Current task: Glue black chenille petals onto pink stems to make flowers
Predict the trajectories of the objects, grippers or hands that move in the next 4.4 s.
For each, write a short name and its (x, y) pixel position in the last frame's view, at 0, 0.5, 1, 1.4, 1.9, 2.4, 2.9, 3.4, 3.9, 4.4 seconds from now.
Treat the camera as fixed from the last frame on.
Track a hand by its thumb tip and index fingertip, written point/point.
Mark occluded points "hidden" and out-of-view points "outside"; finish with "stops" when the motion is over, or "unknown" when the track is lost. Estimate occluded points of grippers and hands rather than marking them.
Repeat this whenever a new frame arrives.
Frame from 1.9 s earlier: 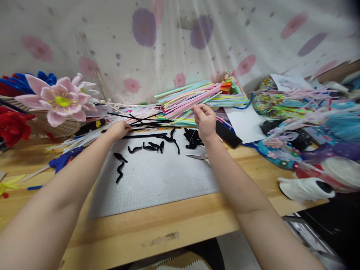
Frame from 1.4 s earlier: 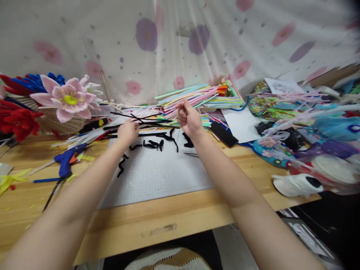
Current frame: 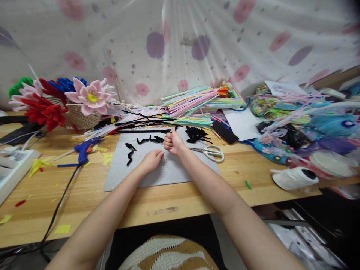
thin white stick: (166, 151) (165, 151) (165, 150) (162, 155) (167, 146) (165, 145) (162, 149) (155, 159) (154, 157) (151, 156)
left hand: (163, 152)/(163, 160) (162, 152)/(160, 159) (160, 154)/(158, 162) (157, 156)/(158, 162) (166, 147)/(166, 151) (163, 146)/(163, 150) (160, 151)/(161, 155) (152, 155)/(154, 160) (151, 153)/(153, 156) (150, 154)/(149, 159)
right hand: (172, 127)/(173, 138) (175, 126)/(173, 138) (181, 123)/(178, 135) (188, 122)/(185, 131) (178, 120)/(176, 133) (176, 121)/(174, 132) (172, 121)/(171, 133) (185, 115)/(184, 126) (162, 127)/(162, 138) (166, 125)/(166, 137)

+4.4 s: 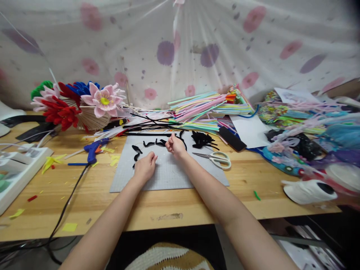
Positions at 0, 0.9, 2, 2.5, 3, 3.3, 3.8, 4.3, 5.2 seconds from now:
light blue chenille stem: hidden hidden hidden hidden hidden hidden hidden (194, 121) (169, 172)
thin white stick: (157, 159) hidden (151, 162) (146, 158) (147, 158) (146, 158) (146, 157) (147, 159) (154, 163)
short black chenille piece: hidden (171, 145) (170, 149) (160, 149) stops
right hand: (173, 129)/(173, 141) (174, 146)/(170, 142) (170, 150)/(168, 149) (188, 129)/(185, 128) (181, 129)/(180, 127) (183, 129)/(181, 129) (184, 126)/(182, 126) (185, 122)/(185, 122) (152, 152)/(154, 154)

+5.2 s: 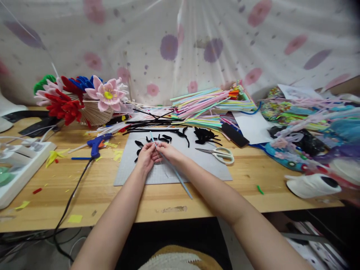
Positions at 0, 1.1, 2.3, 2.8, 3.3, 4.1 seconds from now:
pink chenille stem: hidden hidden hidden (223, 129) (211, 150) (169, 163)
light blue chenille stem: (172, 167) (183, 149) (209, 123) hidden hidden hidden
thin white stick: (157, 157) (151, 148) (167, 144) (162, 144) (162, 159) (157, 154)
left hand: (156, 144)/(153, 144) (145, 140)/(148, 140) (150, 135)/(153, 133) (150, 135)/(153, 134) (151, 143)/(152, 142) (148, 141)/(150, 139)
right hand: (155, 147)/(157, 148) (169, 143)/(169, 146) (201, 126)/(199, 125) (206, 122)/(205, 122) (182, 140)/(184, 142) (171, 167)/(174, 168)

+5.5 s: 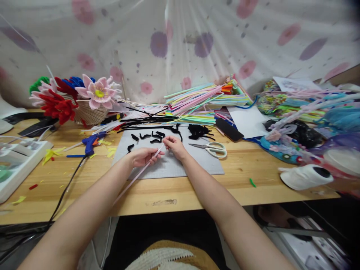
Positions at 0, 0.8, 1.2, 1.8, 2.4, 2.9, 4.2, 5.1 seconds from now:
blue hot glue gun: (90, 143) (90, 143) (91, 141) (130, 115) (189, 114) (184, 131) (176, 140) (176, 138)
pink chenille stem: (139, 174) (138, 162) (136, 170) stops
thin white stick: hidden (146, 164) (146, 164) (146, 164) (152, 156) (155, 152) (157, 150) (157, 149)
left hand: (160, 150)/(163, 152) (149, 145)/(150, 144) (112, 136)/(116, 139) (127, 131)/(125, 133) (159, 153)/(157, 153) (155, 149)/(157, 150) stops
right hand: (162, 140)/(164, 142) (167, 143)/(168, 144) (173, 135)/(173, 138) (145, 133)/(138, 139) (181, 123)/(183, 121) (182, 138)/(182, 136) (172, 144)/(178, 150) (174, 143)/(179, 148)

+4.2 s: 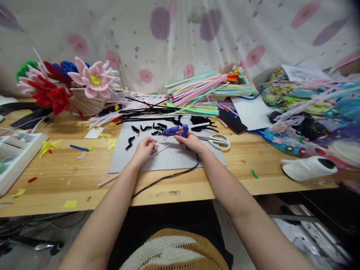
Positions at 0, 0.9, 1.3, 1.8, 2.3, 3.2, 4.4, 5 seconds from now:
blue hot glue gun: (177, 132) (178, 130) (179, 130) (179, 129) (179, 130) (181, 129) (206, 122) (204, 124)
thin white stick: (159, 143) (159, 141) (159, 141) (159, 141) (159, 141) (160, 141) (151, 135) (144, 131)
left hand: (156, 143)/(155, 142) (156, 144)/(156, 143) (157, 143)/(156, 143) (156, 144)/(156, 143) (156, 144)/(157, 143) (156, 144)/(156, 143) (152, 136)/(151, 136) (146, 136)/(145, 135)
right hand: (174, 136)/(180, 142) (176, 135)/(181, 140) (176, 134)/(182, 140) (176, 134)/(182, 140) (177, 135)/(183, 140) (178, 133)/(183, 139) (202, 123)/(199, 124) (199, 127)/(201, 126)

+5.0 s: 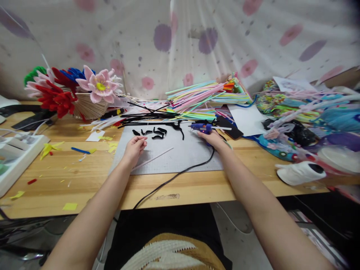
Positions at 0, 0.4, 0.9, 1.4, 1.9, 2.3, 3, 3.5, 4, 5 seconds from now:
pink chenille stem: (141, 165) (141, 165) (141, 165) (139, 165) (156, 159) (157, 157) (157, 154) stops
thin white stick: (146, 135) (144, 140) (143, 140) (143, 140) (158, 147) (160, 148) (162, 146) (162, 146) (162, 146) (166, 144)
left hand: (147, 139)/(146, 138) (146, 144)/(145, 143) (144, 144)/(144, 143) (145, 145)/(145, 144) (155, 149)/(156, 148) (155, 150)/(158, 149) (155, 151)/(158, 149) (156, 150)/(159, 149) (156, 150)/(160, 149) (162, 149)/(160, 149)
right hand: (198, 132)/(200, 131) (196, 138)/(202, 135) (195, 146)/(204, 147) (167, 151)/(167, 150) (171, 141)/(172, 140) (168, 141)/(172, 136) (167, 141)/(169, 139) (167, 142)/(169, 139) (167, 142)/(169, 140) (171, 137)/(173, 137)

